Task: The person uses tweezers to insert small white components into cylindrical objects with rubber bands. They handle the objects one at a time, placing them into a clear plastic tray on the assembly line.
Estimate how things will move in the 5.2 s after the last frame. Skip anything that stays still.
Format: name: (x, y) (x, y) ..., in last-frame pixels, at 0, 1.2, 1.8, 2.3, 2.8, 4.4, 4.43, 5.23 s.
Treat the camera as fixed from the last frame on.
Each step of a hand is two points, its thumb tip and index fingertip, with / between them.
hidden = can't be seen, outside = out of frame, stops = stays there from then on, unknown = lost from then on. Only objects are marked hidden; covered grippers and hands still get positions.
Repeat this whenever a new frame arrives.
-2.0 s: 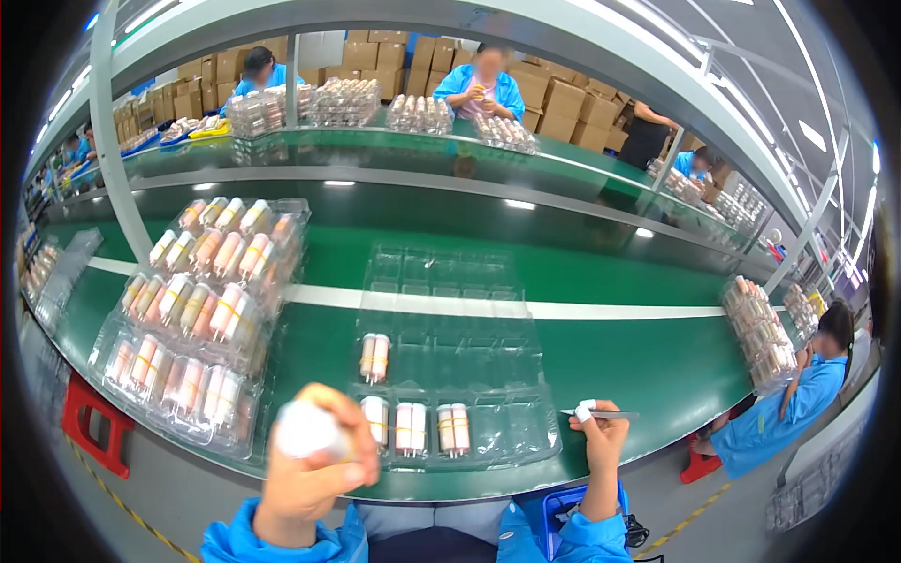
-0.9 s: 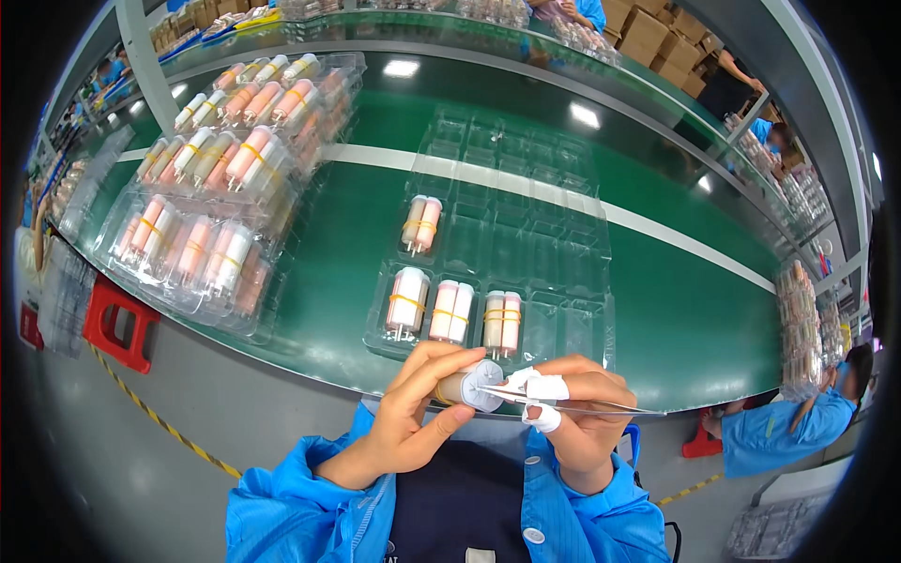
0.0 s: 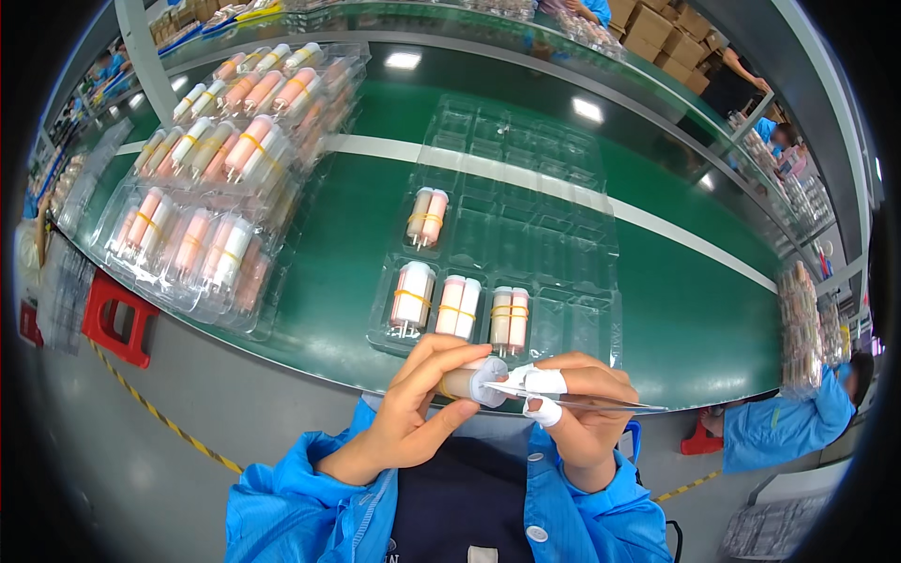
rubber-banded bundle of cylinders with white cap: (476, 381) (470, 380) (468, 378) (465, 382) (456, 384) stops
left hand: (479, 411)/(484, 349) (469, 404)/(479, 352) (471, 405)/(478, 348) (471, 410)/(475, 354) (460, 411)/(471, 355) stops
right hand: (523, 405)/(530, 378) (512, 395)/(512, 380) (524, 389)/(532, 364) (522, 389)/(526, 363) (517, 391)/(522, 367) (513, 394)/(518, 379) (512, 394)/(517, 377) (504, 389)/(502, 376)

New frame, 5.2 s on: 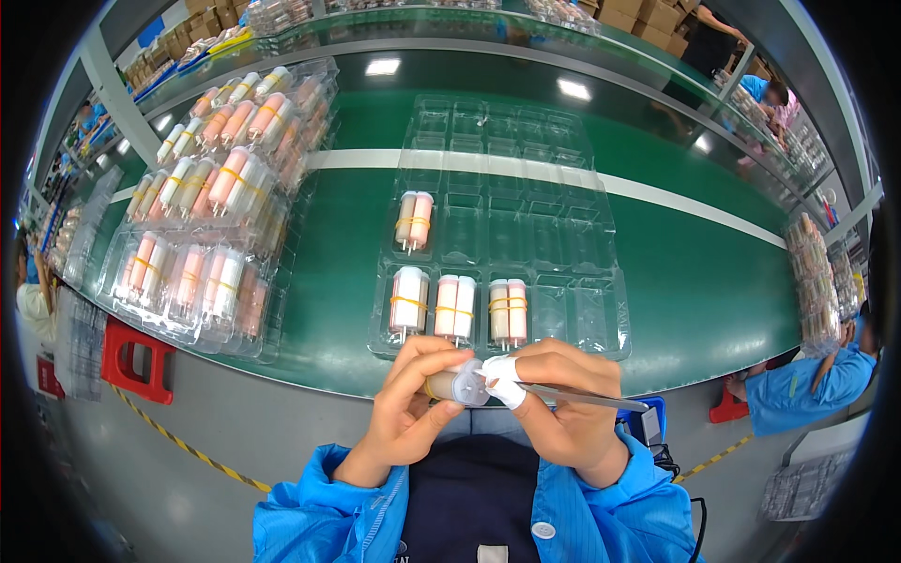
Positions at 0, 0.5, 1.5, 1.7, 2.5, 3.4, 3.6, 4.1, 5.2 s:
metal tweezers: (563, 394) (569, 397) (572, 380) (573, 389) (566, 389) (563, 391) (558, 387) (566, 377) (581, 365)
right hand: (507, 385)/(502, 372) (515, 399)/(517, 373) (516, 383)/(520, 359) (519, 391)/(526, 366) (512, 394)/(517, 370) (506, 394)/(504, 373) (502, 387)/(500, 368) (513, 381)/(513, 360) (526, 374)/(523, 354)

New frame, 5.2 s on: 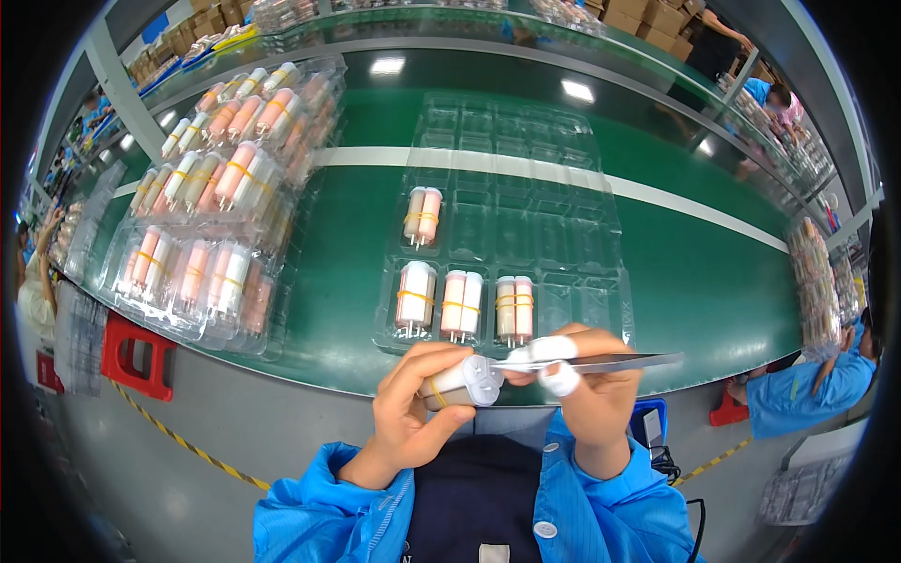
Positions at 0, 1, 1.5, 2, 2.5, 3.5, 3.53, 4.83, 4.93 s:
metal tweezers: (588, 363) (572, 383) (575, 387) (575, 394) (567, 412) (573, 416) (578, 409) (573, 396) (574, 396)
left hand: (474, 407)/(459, 352) (418, 383)/(467, 344) (430, 388)/(461, 343) (471, 397)/(468, 361) (457, 392)/(445, 364) (464, 390)/(451, 361) (467, 390)/(454, 359) (482, 401)/(467, 363) (482, 403)/(469, 363)
right hand: (534, 372)/(531, 352) (533, 397)/(532, 369) (532, 399)/(531, 372) (527, 402)/(532, 375) (515, 408)/(521, 387) (515, 409)/(525, 387) (521, 406)/(532, 382) (519, 396)/(521, 373) (520, 396)/(522, 374)

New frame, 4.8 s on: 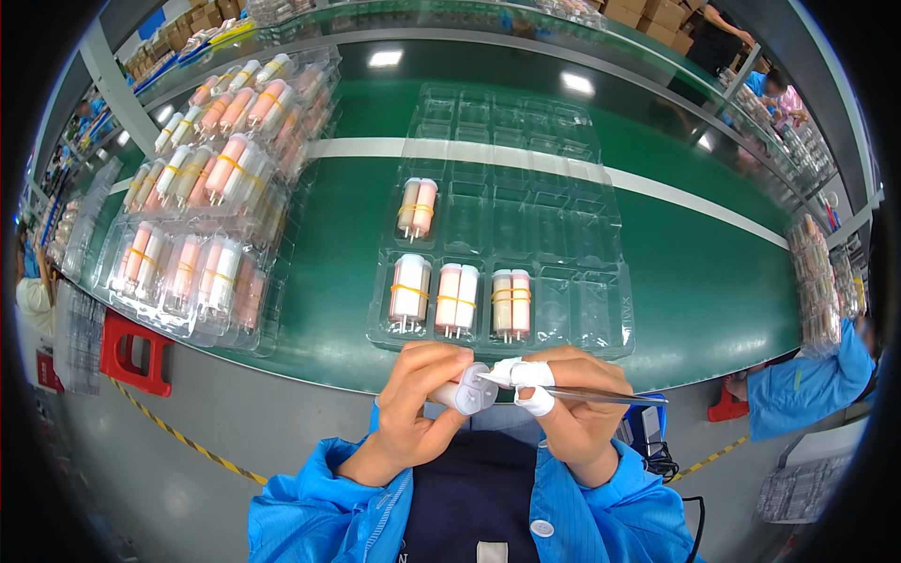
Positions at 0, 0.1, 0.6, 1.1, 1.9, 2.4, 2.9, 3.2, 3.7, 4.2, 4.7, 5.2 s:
metal tweezers: (572, 394) (572, 394) (573, 394) (564, 386) (569, 394) (576, 402) (564, 409) (564, 409) (568, 399) (573, 419) (569, 405) (569, 399)
left hand: (478, 398)/(463, 359) (479, 400)/(465, 360) (482, 405)/(465, 358) (475, 401)/(463, 355) (457, 409)/(460, 340) (476, 400)/(456, 360) (467, 394)/(452, 364) (466, 391)/(456, 364) (479, 405)/(445, 360) (473, 407)/(473, 359) stops
right hand: (516, 394)/(519, 370) (517, 394)/(519, 372) (519, 392)/(518, 371) (507, 387)/(507, 367) (515, 399)/(515, 372) (517, 398)/(524, 374) (507, 401)/(512, 382) (507, 400)/(511, 382) (512, 402)/(521, 375) (513, 417)/(525, 391) (511, 404)/(513, 383) (513, 400)/(515, 376)

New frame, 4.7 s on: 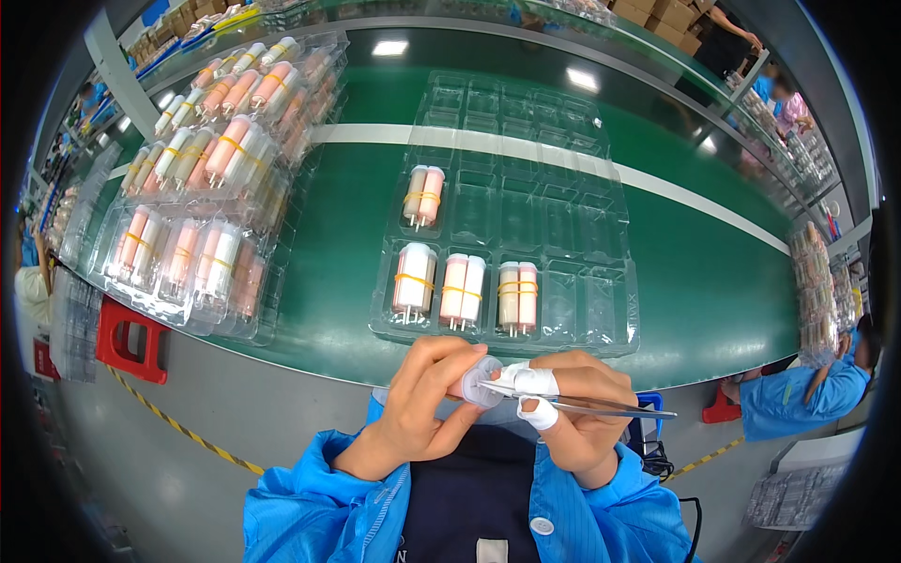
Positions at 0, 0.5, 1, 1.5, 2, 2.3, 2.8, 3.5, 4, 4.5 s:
metal tweezers: (577, 403) (576, 396) (578, 395) (576, 392) (576, 393) (573, 396) (586, 380) stops
right hand: (517, 400)/(521, 378) (519, 396)/(522, 372) (521, 394)/(525, 371) (520, 389)/(522, 367) (521, 388)/(523, 370) (516, 389)/(518, 372) (535, 384)/(536, 360) (533, 375)/(532, 354) (526, 376)/(529, 353) (530, 380)/(535, 357)

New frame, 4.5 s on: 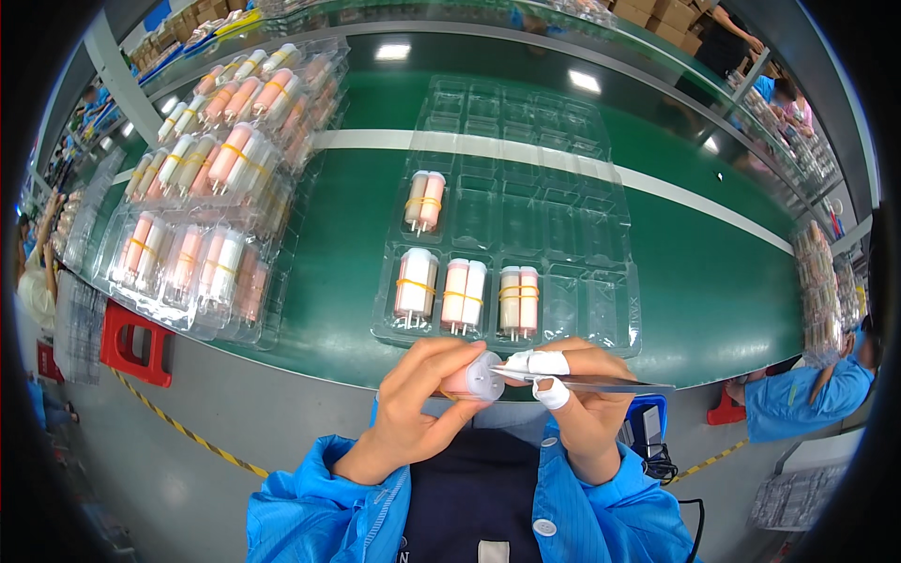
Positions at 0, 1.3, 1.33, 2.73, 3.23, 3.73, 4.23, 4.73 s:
rubber-banded bundle of cylinders with white cap: (473, 377) (468, 383) (468, 383) (469, 381) (405, 360) (364, 343) (472, 373) (486, 380)
metal tweezers: (581, 381) (577, 395) (577, 395) (570, 400) (621, 321) (569, 314) (598, 378) (600, 389)
left hand: (485, 400)/(480, 347) (476, 393)/(473, 355) (476, 393)/(473, 354) (473, 390)/(472, 356) (426, 391)/(411, 326) (327, 341)/(401, 301) (486, 383)/(475, 329) (493, 385)/(491, 340)
right hand: (530, 384)/(535, 361) (521, 394)/(525, 367) (521, 394)/(525, 368) (515, 389)/(512, 370) (609, 316)/(601, 286) (542, 313)/(545, 289) (545, 384)/(553, 357) (542, 390)/(549, 366)

